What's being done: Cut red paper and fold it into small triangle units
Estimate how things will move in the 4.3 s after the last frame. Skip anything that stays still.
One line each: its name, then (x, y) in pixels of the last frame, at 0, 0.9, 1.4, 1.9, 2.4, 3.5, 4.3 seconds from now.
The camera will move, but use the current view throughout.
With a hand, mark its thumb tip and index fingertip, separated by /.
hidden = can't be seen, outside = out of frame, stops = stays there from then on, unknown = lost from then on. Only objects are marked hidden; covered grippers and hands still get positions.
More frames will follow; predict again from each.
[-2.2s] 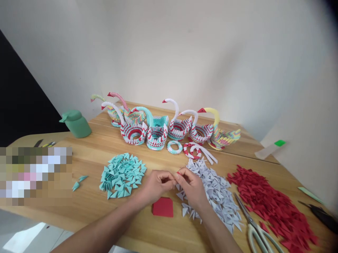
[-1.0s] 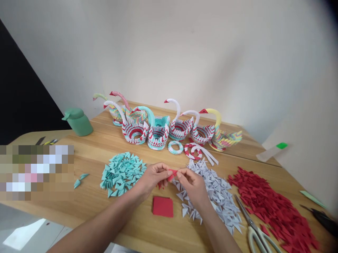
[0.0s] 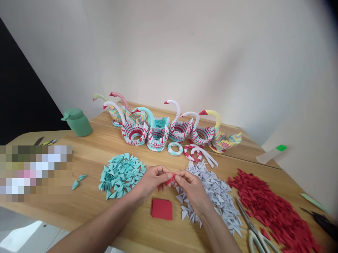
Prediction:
left hand: (174, 173)/(170, 179) (173, 172)/(169, 179) (174, 173)/(171, 182) (174, 176)/(169, 182) (173, 179)/(174, 181) (176, 183)/(176, 185) (175, 181)/(172, 189)
right hand: (176, 175)/(172, 179) (177, 175)/(174, 176) (177, 180)/(172, 181) (177, 180)/(172, 182) (177, 176)/(178, 178) (179, 174)/(178, 179) (177, 176)/(177, 184)

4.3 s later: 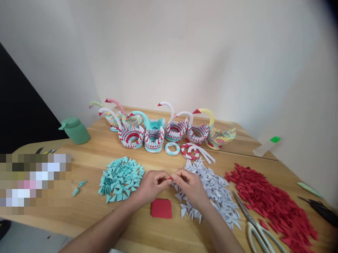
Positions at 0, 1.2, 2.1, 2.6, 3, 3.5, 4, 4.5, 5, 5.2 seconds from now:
small folded red paper piece: (171, 179) (173, 179) (174, 174) (171, 173) stops
left hand: (172, 180)/(170, 187) (172, 180)/(170, 182) (170, 177)/(169, 182) (170, 174)/(167, 179) (169, 174)/(168, 181) (171, 175)/(169, 177) (168, 170)/(168, 168) (171, 172)/(167, 182) stops
right hand: (173, 175)/(174, 182) (175, 174)/(178, 185) (173, 175)/(175, 181) (174, 172)/(174, 180) (173, 172)/(173, 178) (173, 173)/(172, 175) (175, 172)/(173, 171) (173, 175)/(170, 172) stops

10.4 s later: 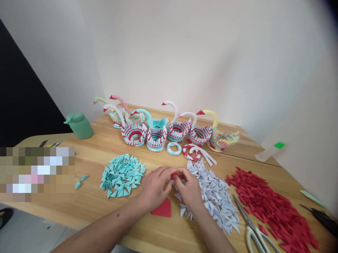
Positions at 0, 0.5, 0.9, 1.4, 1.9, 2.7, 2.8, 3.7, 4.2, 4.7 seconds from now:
left hand: (170, 180)/(177, 171) (166, 177)/(174, 169) (166, 176)/(171, 165) (166, 176)/(172, 166) (167, 175)/(172, 167) (168, 179)/(174, 169) (168, 179)/(174, 169) (166, 177)/(173, 167) (169, 178)/(178, 170) (170, 177)/(178, 169)

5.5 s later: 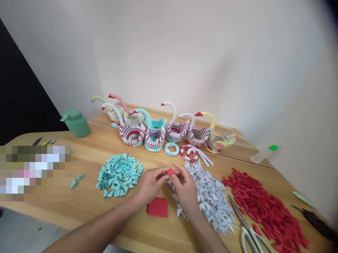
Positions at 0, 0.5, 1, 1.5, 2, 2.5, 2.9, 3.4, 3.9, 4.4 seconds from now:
left hand: (170, 176)/(175, 172) (169, 175)/(173, 174) (166, 171)/(167, 175) (168, 172)/(167, 178) (166, 175)/(165, 178) (167, 175)/(165, 177) (166, 171)/(166, 177) (166, 171)/(167, 174) stops
right hand: (173, 174)/(173, 165) (172, 173)/(170, 168) (167, 176)/(167, 171) (172, 173)/(168, 173) (168, 174)/(167, 175) stops

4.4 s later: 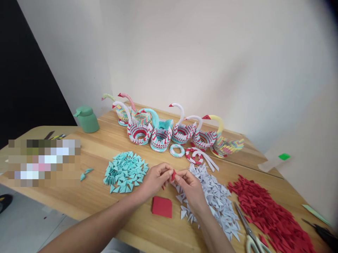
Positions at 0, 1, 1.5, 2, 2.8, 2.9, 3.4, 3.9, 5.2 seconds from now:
left hand: (174, 171)/(173, 175) (178, 175)/(175, 177) (179, 178)/(176, 178) (179, 178)/(177, 179) (174, 175)/(173, 180) (174, 175)/(172, 179) (175, 171)/(171, 178) (176, 172)/(173, 178) (175, 177)/(175, 177)

